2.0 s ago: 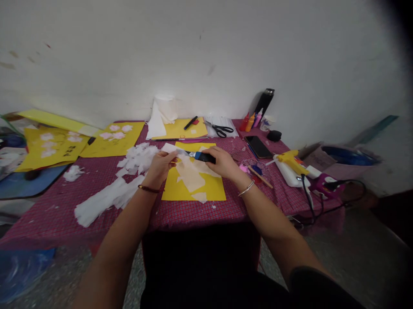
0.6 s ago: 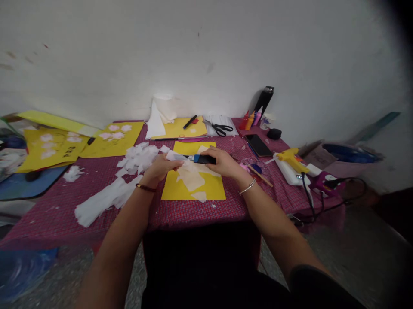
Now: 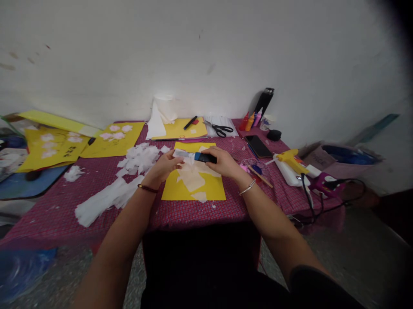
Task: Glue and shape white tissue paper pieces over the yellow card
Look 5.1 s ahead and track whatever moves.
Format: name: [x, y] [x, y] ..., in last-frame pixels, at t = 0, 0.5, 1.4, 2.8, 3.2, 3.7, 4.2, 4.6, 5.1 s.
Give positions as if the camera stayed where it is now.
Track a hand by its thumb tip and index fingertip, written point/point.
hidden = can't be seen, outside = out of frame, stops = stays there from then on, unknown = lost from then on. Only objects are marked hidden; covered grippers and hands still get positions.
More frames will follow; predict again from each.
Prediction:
blue and black utility knife: [201, 157] [201, 157] [202, 156] [220, 147] [219, 148] [218, 152] [231, 156] stops
white tissue strip: [182, 154] [183, 157] [183, 162] hidden [96, 188] stops
folded white tissue piece: [192, 179] [192, 179] [192, 179] [192, 179] [192, 179] [193, 175] [193, 149] [193, 158] [190, 158]
left hand: [185, 159]/[183, 155] [178, 148]/[177, 160] [181, 163]/[177, 166] unknown
right hand: [209, 163]/[200, 155] [209, 163]/[201, 155] [212, 162]/[202, 154] [225, 153]/[221, 145] [226, 154]/[222, 148] [222, 156]/[219, 151] [207, 149]/[199, 149] [201, 156]/[204, 156] [202, 159]/[200, 158]

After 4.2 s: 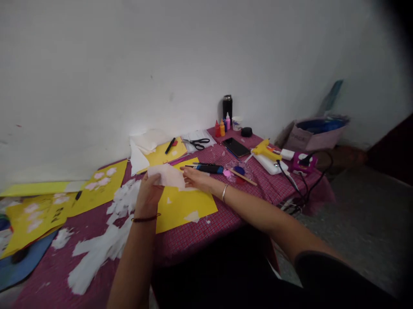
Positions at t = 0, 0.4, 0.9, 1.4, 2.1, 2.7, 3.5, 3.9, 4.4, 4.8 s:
blue and black utility knife: [206, 167] [206, 167] [206, 167] [206, 167] hidden hidden [198, 169] [200, 168] [183, 169] [178, 182]
folded white tissue piece: [168, 176] [172, 183] [170, 184] [174, 176] [174, 177] [171, 178] [161, 180] [146, 185] [141, 183] [139, 184]
left hand: [161, 174]/[158, 168] [165, 179]/[160, 175] [164, 178]/[160, 175] [165, 179]/[162, 177] [158, 184]/[156, 183] [163, 182]/[155, 177] [163, 179]/[160, 180] [152, 179]/[146, 183] [149, 179]/[145, 182] [146, 180]/[141, 184]
right hand: [183, 170]/[179, 171] [181, 178]/[185, 176] [182, 180]/[182, 179] [185, 173]/[187, 171] [192, 169]/[192, 168] [186, 174]/[189, 171] [201, 169]/[196, 165] [209, 171]/[205, 167] [192, 175]/[188, 167] [186, 187]/[181, 179]

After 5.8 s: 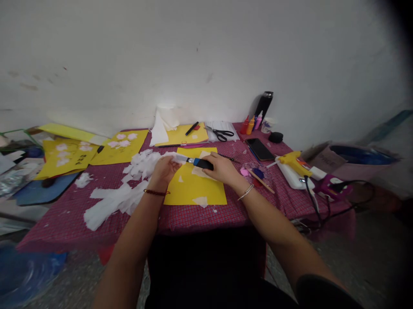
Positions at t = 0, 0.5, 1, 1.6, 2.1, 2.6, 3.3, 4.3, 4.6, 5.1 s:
left hand: [176, 156]/[172, 157] [185, 158]/[180, 159] [180, 161]/[179, 152] [167, 150]/[174, 152] [167, 152]/[172, 152] [169, 153]/[174, 153] [169, 153]/[172, 153] [172, 154]/[177, 154] stops

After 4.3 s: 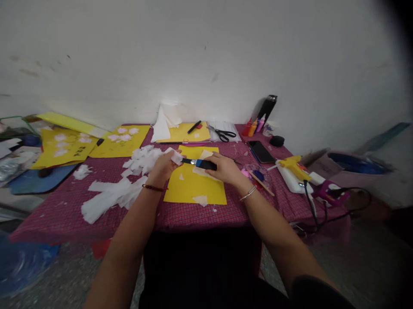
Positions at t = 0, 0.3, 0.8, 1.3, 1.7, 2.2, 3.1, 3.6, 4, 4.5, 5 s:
folded white tissue piece: [175, 157] [177, 156] [178, 158] [178, 158] [183, 157] [187, 154] [185, 156] [188, 154] [185, 155] [181, 157] [181, 157]
left hand: [175, 151]/[179, 152] [175, 151]/[179, 152] [175, 151]/[180, 151] [176, 152]/[181, 151] [179, 151]/[185, 151] [184, 152]/[189, 158] [179, 153]/[183, 153] [183, 157]/[184, 158] [186, 151]/[187, 157] [190, 161]/[188, 169] [186, 161]/[184, 168]

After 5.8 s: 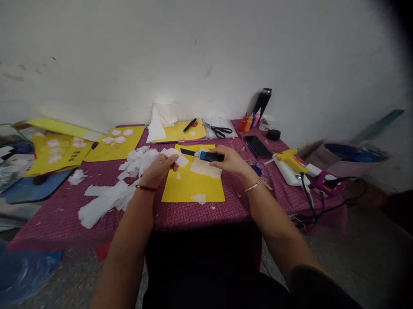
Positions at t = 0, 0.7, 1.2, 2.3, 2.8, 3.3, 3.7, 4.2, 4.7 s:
blue and black utility knife: [206, 155] [204, 158] [204, 162] [203, 159] [202, 164] [201, 166] [201, 158] [206, 154] [206, 156]
folded white tissue piece: [176, 157] [172, 160] hidden [179, 160] [179, 163] [179, 166] [180, 157] [179, 150] [182, 156]
left hand: [179, 156]/[178, 168] [174, 164]/[176, 165] unknown
right hand: [210, 163]/[206, 154] [209, 165]/[204, 155] [211, 167]/[204, 159] [209, 166]/[204, 157] [210, 170]/[203, 163] [209, 172]/[201, 165] [204, 166]/[201, 156] [210, 162]/[206, 152] [212, 163]/[207, 154]

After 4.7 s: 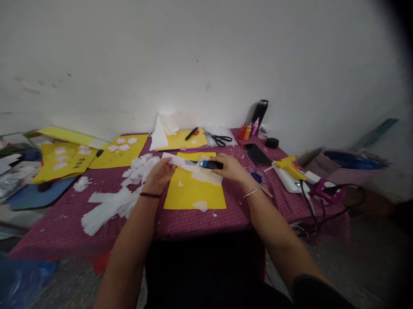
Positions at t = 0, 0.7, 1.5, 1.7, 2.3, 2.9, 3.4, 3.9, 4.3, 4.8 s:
blue and black utility knife: [207, 164] [205, 165] [203, 166] [202, 166] [202, 165] [201, 166] [199, 168] [200, 167] [202, 167] [200, 169]
left hand: [173, 159]/[171, 159] [179, 162]/[173, 162] [181, 159]/[176, 162] [181, 159]/[178, 162] [184, 159]/[180, 165] [180, 154]/[185, 163] [185, 165]/[182, 167] [190, 167]/[183, 173] [186, 169]/[179, 175] [193, 172]/[188, 173]
right hand: [213, 171]/[208, 162] [211, 172]/[207, 163] [208, 173]/[204, 164] [207, 173]/[203, 164] [207, 173]/[204, 163] [206, 173]/[203, 164] stops

